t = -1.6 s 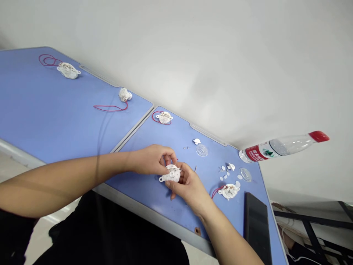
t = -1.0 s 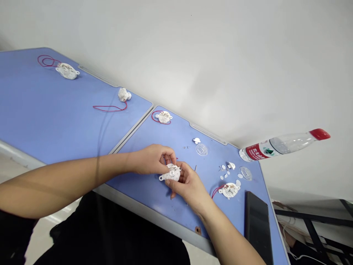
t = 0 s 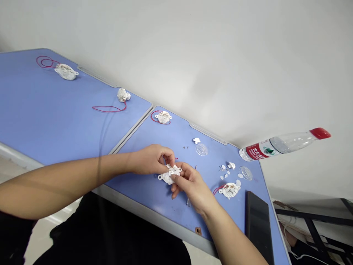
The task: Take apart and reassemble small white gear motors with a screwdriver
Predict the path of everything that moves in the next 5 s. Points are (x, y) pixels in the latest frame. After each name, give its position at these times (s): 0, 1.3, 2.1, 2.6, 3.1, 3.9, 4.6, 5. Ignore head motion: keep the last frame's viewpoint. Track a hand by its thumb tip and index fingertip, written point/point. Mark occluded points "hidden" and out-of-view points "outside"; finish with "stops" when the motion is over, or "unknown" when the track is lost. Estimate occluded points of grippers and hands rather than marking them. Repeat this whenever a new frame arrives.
left hand: (168, 172)/(172, 170) (173, 172)/(171, 171) (173, 174)/(171, 172) stops

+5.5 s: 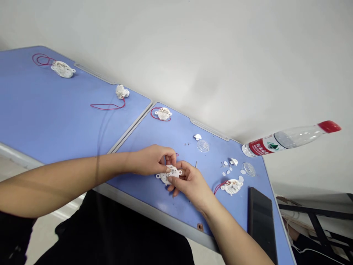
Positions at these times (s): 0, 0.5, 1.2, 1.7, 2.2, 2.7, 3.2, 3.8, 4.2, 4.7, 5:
right hand: (166, 179)/(171, 172) (171, 171)/(169, 171) (174, 170)/(172, 171) stops

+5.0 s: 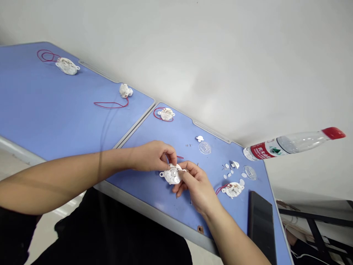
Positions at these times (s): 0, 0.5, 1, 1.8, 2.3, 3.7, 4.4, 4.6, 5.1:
left hand: (170, 170)/(173, 168) (173, 171)/(177, 164) (173, 171)/(177, 166) (173, 172)/(177, 167) (174, 175)/(177, 170) (170, 173)/(177, 168) (171, 172)/(176, 167) (172, 170)/(177, 166) (179, 170)/(181, 162)
right hand: (176, 170)/(174, 171) (176, 171)/(173, 171) (176, 171)/(173, 171) (176, 170)/(175, 171) (176, 170)/(174, 170) (176, 172)/(174, 171) (176, 171)/(174, 170) (176, 169)/(173, 169) (181, 165)/(177, 165)

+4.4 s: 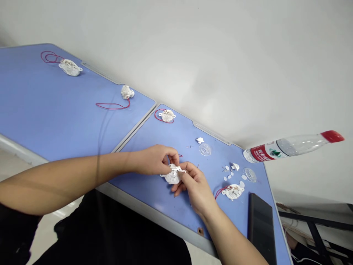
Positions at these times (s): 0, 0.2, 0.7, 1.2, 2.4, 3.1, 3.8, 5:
white gear motor with red wires: (173, 174) (173, 174) (178, 170) (181, 167) (181, 167) (180, 164) (181, 164) (179, 161)
left hand: (171, 173)/(176, 168) (173, 171)/(177, 168) (180, 172)/(181, 163) (182, 184)/(182, 162) (180, 181)/(182, 161) (181, 179)/(182, 157) (182, 182)/(183, 158) (178, 176)/(179, 156)
right hand: (176, 172)/(175, 172) (176, 170)/(174, 170) (182, 167)/(178, 167) (186, 164)/(181, 164) (189, 161)/(183, 162) (190, 170)/(182, 166) (187, 170)/(184, 164) (220, 150)/(214, 151)

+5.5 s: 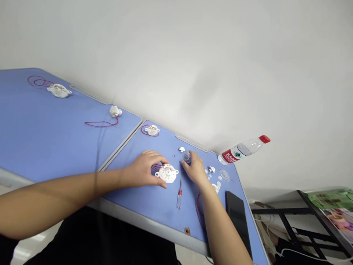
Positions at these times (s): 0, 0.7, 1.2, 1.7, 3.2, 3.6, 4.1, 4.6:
clear round plastic cover: (187, 158) (185, 157) (174, 162) (180, 166) (174, 166) (170, 167) stops
left hand: (169, 189)/(168, 168) (168, 187)/(167, 168) (170, 186)/(167, 168) (169, 186)/(168, 167) (170, 173)/(176, 163) (171, 171)/(177, 164) stops
right hand: (183, 161)/(187, 151) (185, 164)/(188, 150) (179, 172)/(181, 155) (186, 165)/(181, 162) (175, 173)/(179, 160) (170, 175)/(173, 162) stops

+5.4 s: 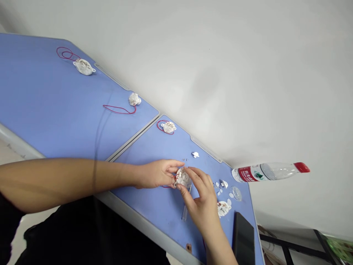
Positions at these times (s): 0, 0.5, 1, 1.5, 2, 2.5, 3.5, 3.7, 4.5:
left hand: (183, 189)/(188, 165) (179, 184)/(186, 165) (179, 184)/(185, 162) (180, 185)/(184, 163) (180, 189)/(185, 166) (179, 189)/(188, 169) (182, 187)/(189, 175) (181, 184)/(189, 175) (181, 180)/(186, 171)

